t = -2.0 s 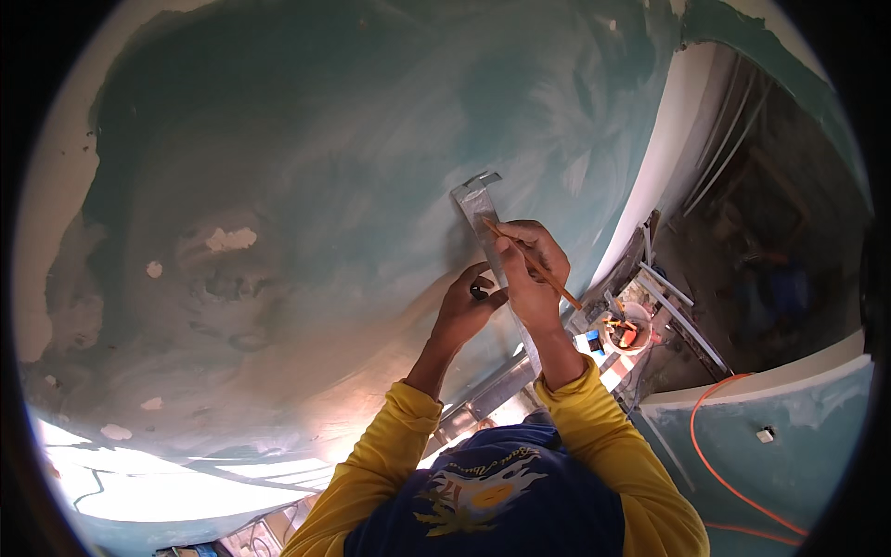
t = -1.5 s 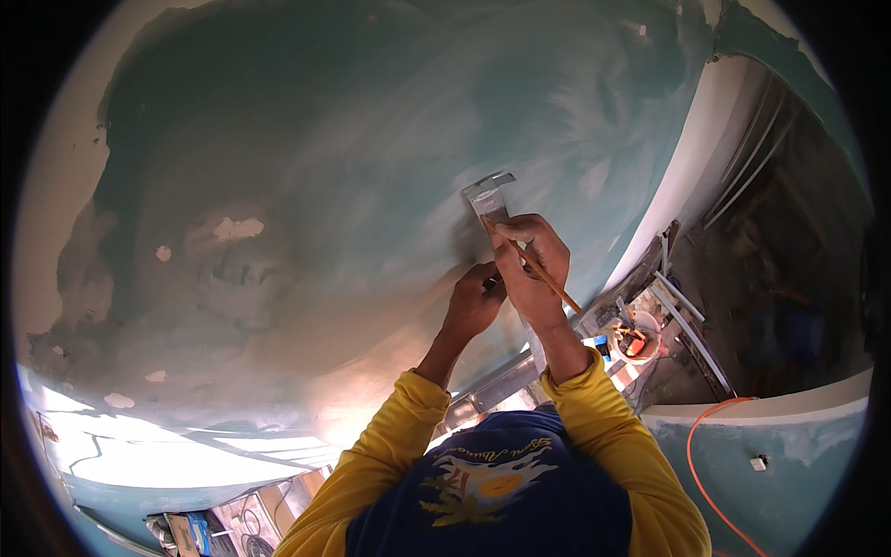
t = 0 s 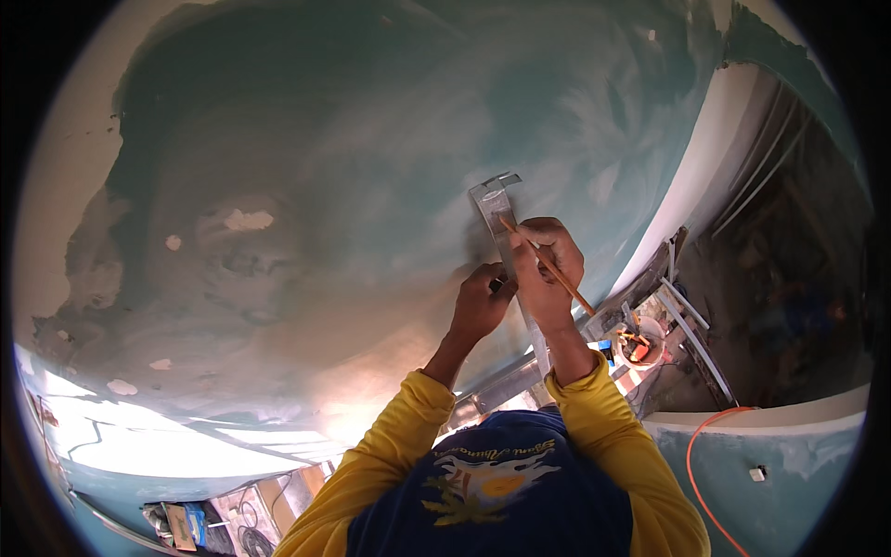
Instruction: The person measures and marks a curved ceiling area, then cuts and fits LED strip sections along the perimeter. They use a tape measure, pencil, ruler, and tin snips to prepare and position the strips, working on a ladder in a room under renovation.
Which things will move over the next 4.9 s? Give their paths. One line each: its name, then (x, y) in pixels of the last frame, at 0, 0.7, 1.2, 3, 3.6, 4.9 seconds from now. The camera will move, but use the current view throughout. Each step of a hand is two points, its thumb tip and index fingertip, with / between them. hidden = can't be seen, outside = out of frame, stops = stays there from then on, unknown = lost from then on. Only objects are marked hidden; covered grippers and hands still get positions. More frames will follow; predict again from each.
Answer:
metal channel with bent end tab: (518, 274) (512, 273) (512, 239) (826, 358) (750, 337) (743, 377)
orange pencil: (548, 266) (559, 262) hidden hidden (770, 309) hidden
tape measure: (497, 283) (498, 284) hidden hidden hidden (561, 337)
left hand: (515, 283)/(510, 272) (515, 283)/(505, 280) (468, 298)/(475, 286) (425, 238)/(460, 222) (710, 417)/(686, 419) (585, 323)/(573, 331)
right hand: (519, 239)/(526, 234) (563, 244)/(543, 236) (512, 289)/(532, 280) (840, 330)/(835, 335) (766, 303)/(749, 317) (710, 405)/(706, 420)

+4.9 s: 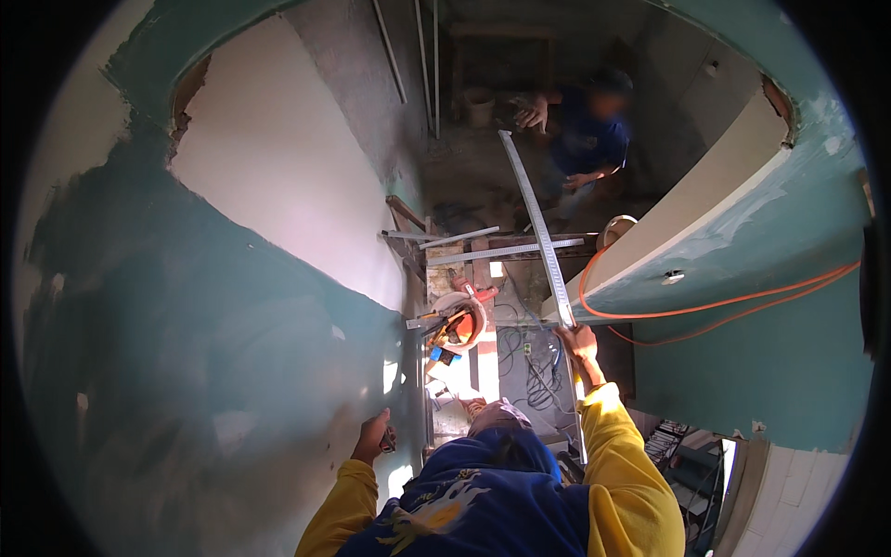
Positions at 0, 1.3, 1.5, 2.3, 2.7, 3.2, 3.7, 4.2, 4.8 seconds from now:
metal channel with bent end tab: (555, 278) (507, 216) (507, 216) (507, 216) (507, 216) (507, 216) (507, 216) hidden hidden
orange pencil: hidden (540, 294) (499, 337) (452, 418) (430, 453) (543, 333) (499, 374) (474, 332) (518, 281)
tape measure: (387, 439) (384, 487) (381, 490) (372, 514) (393, 489) (410, 414) (434, 327) (446, 321) (446, 313)
left hand: (386, 412)/(389, 419) (383, 460)/(390, 464) (377, 460)/(387, 462) (368, 484)/(381, 480) (394, 460)/(402, 459) (413, 403)/(416, 406) (447, 330)/(442, 335) (438, 323)/(448, 329) (457, 322)/(445, 319)
right hand: (554, 328)/(567, 333) (539, 310)/(528, 307) (495, 357)/(489, 359) (423, 465)/(421, 457) (438, 463)/(433, 454) (529, 362)/(511, 344) (509, 386)/(504, 385) (477, 337)/(477, 336) (512, 295)/(510, 293)

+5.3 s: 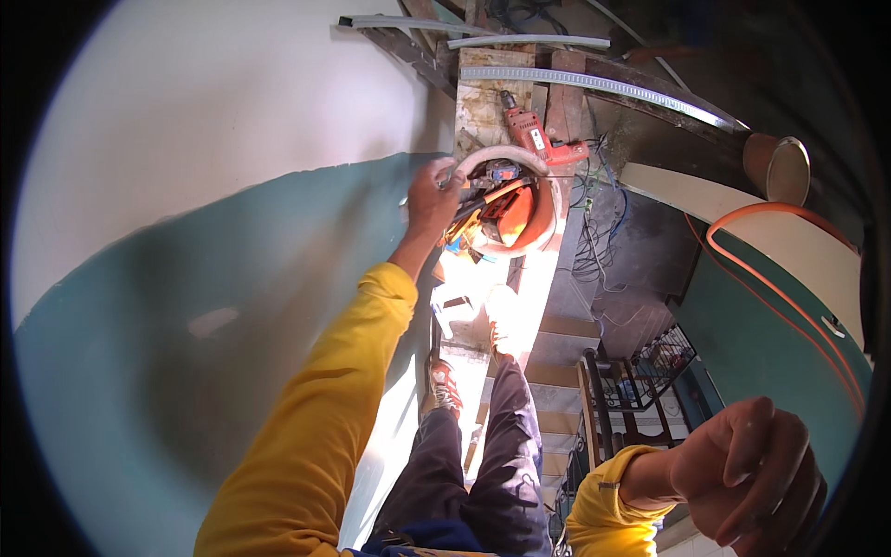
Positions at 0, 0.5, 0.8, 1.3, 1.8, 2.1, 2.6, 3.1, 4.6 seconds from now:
straight ribbed metal channel: (415, 24) (415, 24) (414, 24) (403, 8) outside (350, 41) (433, 140) (441, 117) (420, 366)
orange-handled tin snips: (469, 212) (469, 212) (469, 212) (469, 212) (454, 205) (472, 200) (470, 214) (498, 222) outside
left hand: (462, 175)/(451, 160) (372, 11)/(355, 30) (342, 6)/(352, 17) outside unknown

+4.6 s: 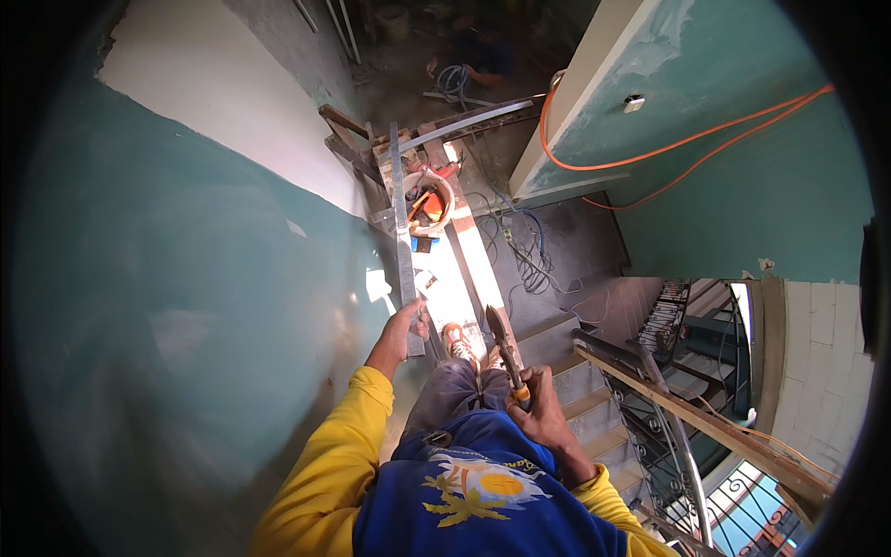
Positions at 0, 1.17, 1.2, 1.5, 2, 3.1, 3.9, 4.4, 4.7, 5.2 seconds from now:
straight ribbed metal channel: (402, 234) (414, 249) (413, 249) (425, 240) (434, 244) (434, 247) (428, 245) (418, 244) (425, 243) (428, 246)
orange-handled tin snips: (510, 356) (539, 438) (535, 439) (531, 443) (533, 441) (539, 437) (538, 432) (538, 436) (535, 443) (541, 447)
left hand: (420, 300)/(424, 307) (413, 288)/(443, 286) (413, 283)/(444, 280) (408, 256)/(451, 253) (414, 255)/(453, 257) (409, 261)/(451, 257) (403, 262)/(449, 256) (396, 198)/(398, 188) (402, 198)/(410, 191) (406, 202)/(409, 192)
right hand: (510, 406)/(521, 367) (536, 473)/(536, 445) (533, 475)/(533, 445) (528, 482)/(529, 448) (530, 478)/(530, 455) (532, 470)/(537, 455) (528, 457)/(535, 438) (529, 468)/(536, 429) (531, 477)/(532, 458) (535, 480)/(535, 461)

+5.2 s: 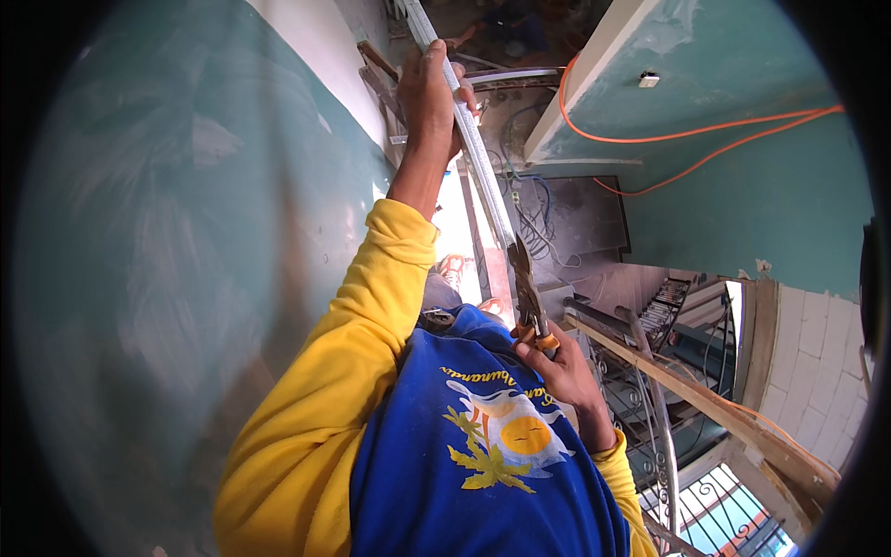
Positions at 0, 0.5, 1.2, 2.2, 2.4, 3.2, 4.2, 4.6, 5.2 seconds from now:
left hand: (442, 44)/(443, 51) (443, 45)/(444, 51) (447, 50)/(450, 52) (421, 55)/(441, 65) (421, 54)/(441, 62) (414, 47)/(432, 52) (411, 52)/(428, 55) (413, 35)/(416, 44) (439, 42)/(438, 46)
right hand: (521, 350)/(521, 335) (523, 346)/(522, 334) (524, 342)/(530, 330) (523, 356)/(530, 323) (525, 350)/(527, 339) (522, 344)/(525, 335) (522, 339)/(527, 323) (525, 334)/(538, 304) (523, 354)/(527, 341)

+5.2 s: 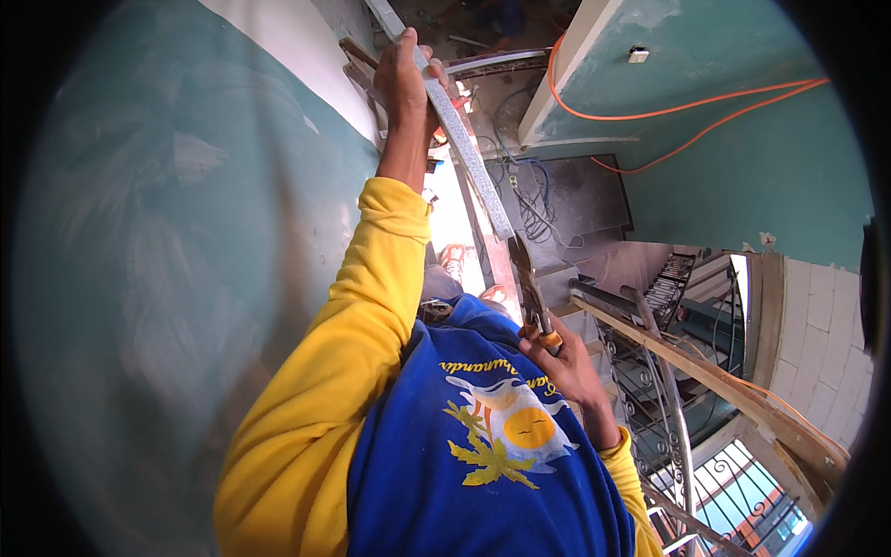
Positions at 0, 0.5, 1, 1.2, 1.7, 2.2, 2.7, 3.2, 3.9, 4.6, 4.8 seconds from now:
orange-handled tin snips: (533, 297) (529, 286) (530, 288) (531, 286) (531, 286) (553, 290) (555, 290) (542, 296) (525, 291) (523, 286) (523, 279)
left hand: (413, 34)/(413, 38) (412, 30)/(411, 35) (413, 32)/(413, 37) (414, 26)/(415, 32) (417, 30)/(417, 36) (420, 22)/(412, 24) (434, 66)/(420, 49) (430, 61)/(419, 41) (422, 59)/(430, 61) (423, 69)/(434, 74) (423, 72)/(433, 78)
right hand: (525, 346)/(528, 332) (522, 337)/(527, 318) (523, 337)/(528, 316) (525, 333)/(530, 318) (524, 334)/(530, 324) (546, 334)/(560, 288) (544, 333)/(565, 281) (536, 338)/(557, 282) (523, 333)/(551, 279) (521, 317)/(557, 268) (523, 311)/(559, 264)

